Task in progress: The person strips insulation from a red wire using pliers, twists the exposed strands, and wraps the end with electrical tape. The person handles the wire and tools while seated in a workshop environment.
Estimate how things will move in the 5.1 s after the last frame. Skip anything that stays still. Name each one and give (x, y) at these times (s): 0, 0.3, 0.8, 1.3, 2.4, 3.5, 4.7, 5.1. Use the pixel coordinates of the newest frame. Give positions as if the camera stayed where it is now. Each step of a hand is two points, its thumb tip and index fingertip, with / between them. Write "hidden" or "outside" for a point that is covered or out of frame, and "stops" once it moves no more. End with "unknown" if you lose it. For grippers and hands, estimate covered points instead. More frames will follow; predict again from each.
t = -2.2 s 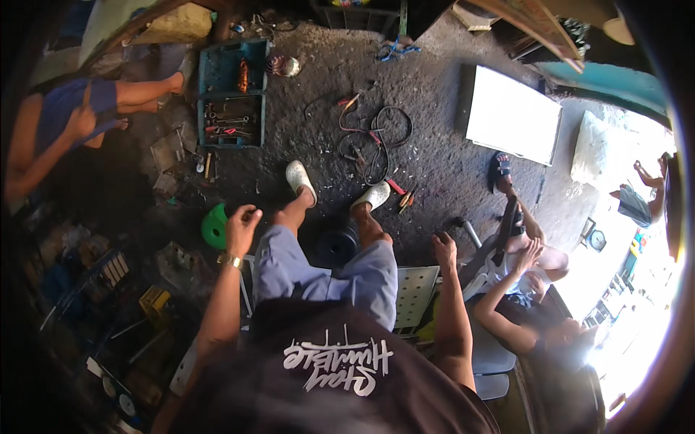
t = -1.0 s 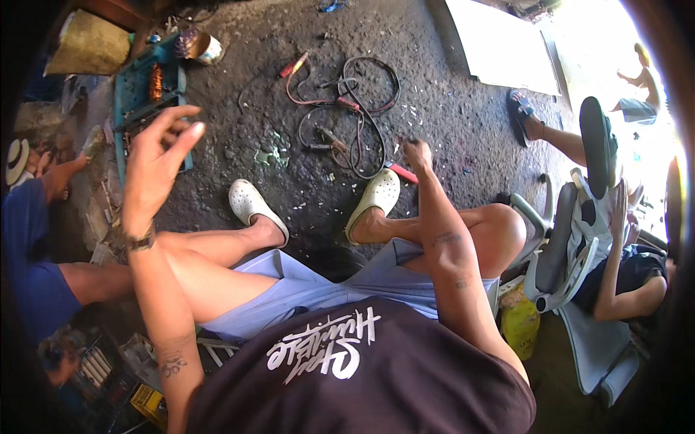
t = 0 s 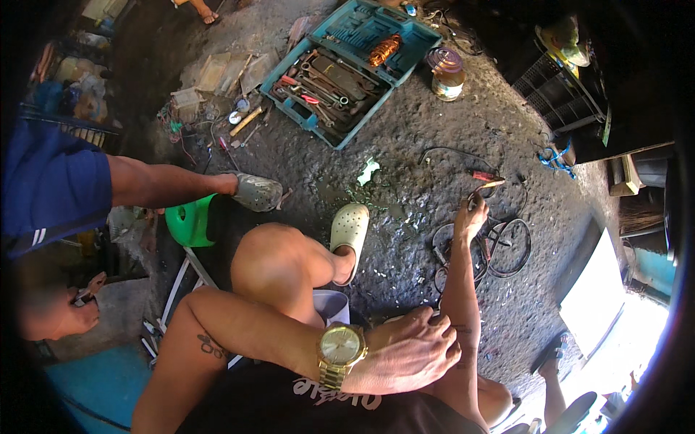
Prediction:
red-handled battery clamp: (488, 179) (488, 179) (488, 179) (488, 179) hidden (441, 188) stops
flat rusty metal blade: (340, 78) (340, 78) (355, 94) (341, 69) (442, 241) (464, 219) (510, 244) (490, 204)
left hand: (431, 368)/(447, 342) (367, 161)/(370, 152) (341, 85)/(351, 77) (331, 85)/(331, 58) (478, 173)/(481, 170) (444, 179)/(430, 183) stops
right hand: (466, 199)/(475, 195) (472, 224)/(478, 219) (445, 297)/(447, 291) (445, 257)/(447, 248) (428, 260)/(428, 270) (448, 238)/(447, 241) (470, 223)/(473, 220) (466, 222)/(467, 223)

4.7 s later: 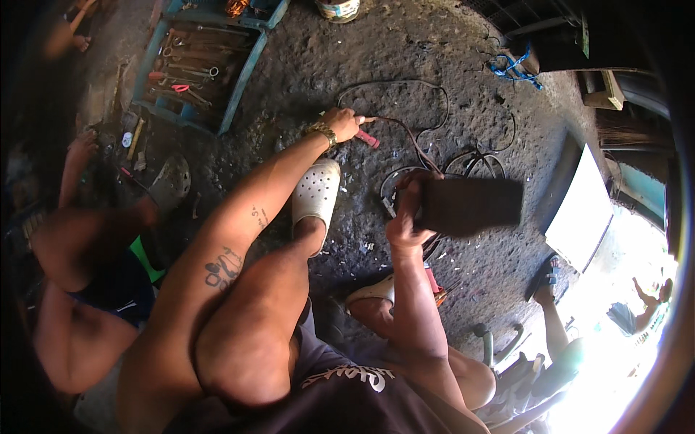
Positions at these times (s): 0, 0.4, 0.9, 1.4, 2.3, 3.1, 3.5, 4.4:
red and black jumper cable: (447, 169) (455, 192) (456, 191) (456, 191) (457, 189) (452, 191) stops
flat rusty metal blade: (465, 205) (428, 149) (424, 156) (424, 163) (431, 163) (398, 151) (389, 153) (390, 155)
right hand: (402, 185)/(405, 177) (399, 180)/(401, 178) (399, 186)/(405, 185) (395, 181)/(399, 176) (398, 177)/(403, 170) (389, 186)/(396, 188) (385, 182)/(398, 182) (389, 182)/(394, 180)

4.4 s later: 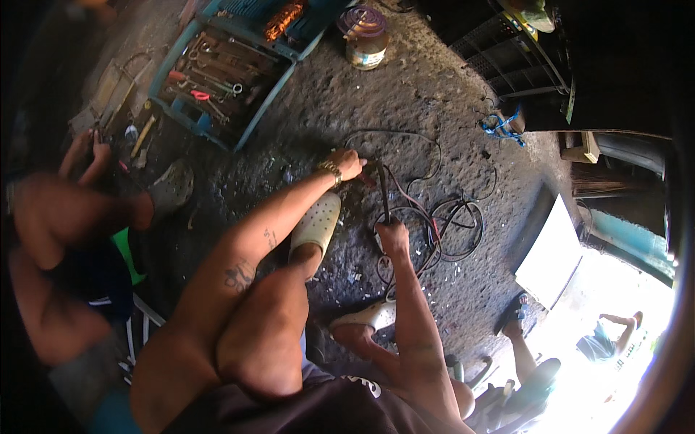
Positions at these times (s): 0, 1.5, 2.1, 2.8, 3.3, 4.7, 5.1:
red and black jumper cable: (433, 228) (434, 256) (456, 232) (437, 225) (430, 218) (442, 234) (440, 232)
red-handled battery clamp: (363, 173) hidden (392, 214) (352, 155) (358, 160) (360, 177) (355, 175)
flat rusty metal blade: (384, 195) (374, 244) (374, 244) (374, 244) hidden (373, 245) (382, 226)
left hand: (366, 161)/(351, 163) (405, 333)/(401, 323) (390, 217)/(392, 203) (352, 173)/(346, 160) (356, 177)/(362, 154) (363, 194)/(350, 181) (360, 183)/(346, 180)
right hand: (382, 219)/(386, 219) (431, 337)/(425, 334) (417, 211)/(410, 207) (368, 260)/(370, 240) (375, 260)/(374, 238) (364, 264)/(352, 262) (363, 248)/(360, 252)

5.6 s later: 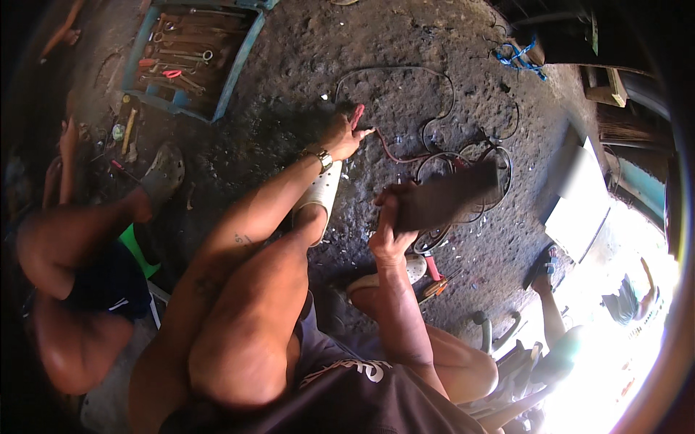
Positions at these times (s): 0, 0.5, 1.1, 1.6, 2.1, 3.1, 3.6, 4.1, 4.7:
red and black jumper cable: (454, 161) (463, 181) (469, 188) (462, 183) (459, 177) (486, 193) (486, 193) (486, 193) (459, 186)
red-handled battery clamp: (358, 122) (361, 137) (341, 123) (356, 132) (367, 129) (352, 130) (352, 130) (352, 130) (364, 123)
flat rusty metal blade: (445, 197) (407, 179) (387, 205) (380, 172) (367, 197) (368, 225) stops
rusty pliers: hidden hidden hidden hidden hidden (113, 104) (326, 241) (394, 188) (392, 205)
left hand: (362, 133)/(344, 122) (366, 148)/(354, 129) (355, 135)/(352, 121) (363, 143)/(342, 119) (362, 148)/(365, 134) (119, 115)/(133, 102) (324, 236)/(317, 238) (320, 154)/(317, 143) (365, 130)/(351, 112)
right hand: (388, 200)/(386, 194) (381, 217)/(384, 214) (352, 230)/(364, 209) (366, 199)/(370, 203) (371, 209)/(378, 206) (382, 221)/(387, 205) (358, 227)/(334, 169) (413, 203)/(426, 189) (384, 220)/(377, 221)

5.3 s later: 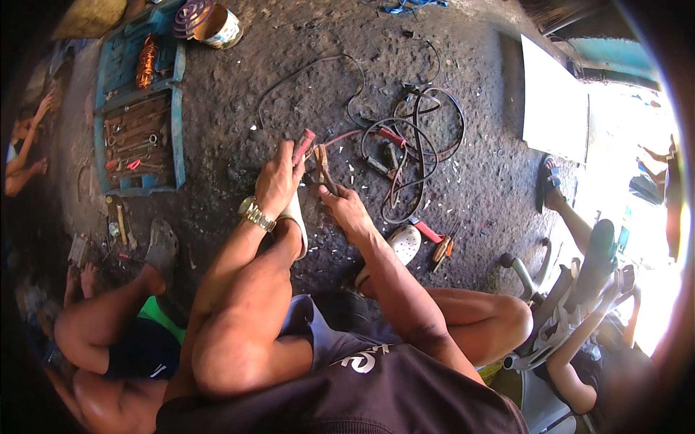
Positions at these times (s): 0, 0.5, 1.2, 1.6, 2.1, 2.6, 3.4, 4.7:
red and black jumper cable: (404, 146) (405, 145) (403, 147) (403, 147) (403, 147) (403, 147) (404, 141) (430, 163)
red-handled battery clamp: (304, 146) (304, 149) (273, 155) (249, 169) (225, 201) hidden hidden hidden
rusty pliers: (325, 171) (330, 164) (352, 176) (341, 214) (346, 211) (336, 215) (369, 230) (362, 160)
left hand: (300, 158)/(290, 145) (305, 160)/(294, 148) (271, 159)/(284, 157) (255, 172)/(248, 169) (232, 207)/(226, 203) outside (364, 173)/(371, 167) (363, 188)/(356, 154)
right hand: (322, 187)/(318, 188) (326, 180)/(322, 177) (341, 192)/(336, 210) (343, 231)/(355, 215) (349, 230)/(348, 208) (330, 243)/(330, 210) (369, 251)/(369, 230) (397, 180)/(410, 157)

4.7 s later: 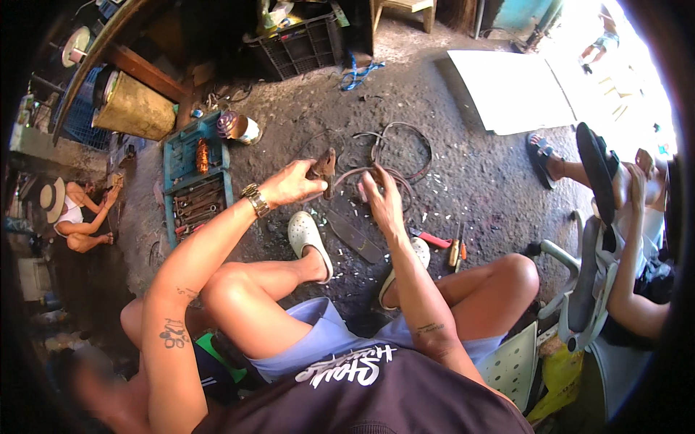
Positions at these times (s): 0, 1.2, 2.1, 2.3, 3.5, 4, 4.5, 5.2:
red and black jumper cable: (382, 168) (411, 222) (372, 191) (366, 179) (359, 214) (350, 224) (363, 221) (373, 218)
rusty pliers: (324, 171) hidden (234, 160) (230, 143) (376, 203) (382, 194) (393, 206) (392, 222)
left hand: (326, 184)/(323, 171) (377, 222)/(416, 218) (244, 143)/(243, 139) (232, 129)/(232, 129) (343, 181)/(333, 170) (346, 178)/(335, 175) (352, 195)/(348, 192) (374, 210)/(363, 191)
right hand: (362, 186)/(372, 172) (343, 71)/(326, 119) (384, 249)/(386, 238) (387, 230)/(390, 224) (384, 239)/(377, 216) (384, 224)/(384, 201) (382, 228)/(389, 220) (373, 246)/(379, 254)

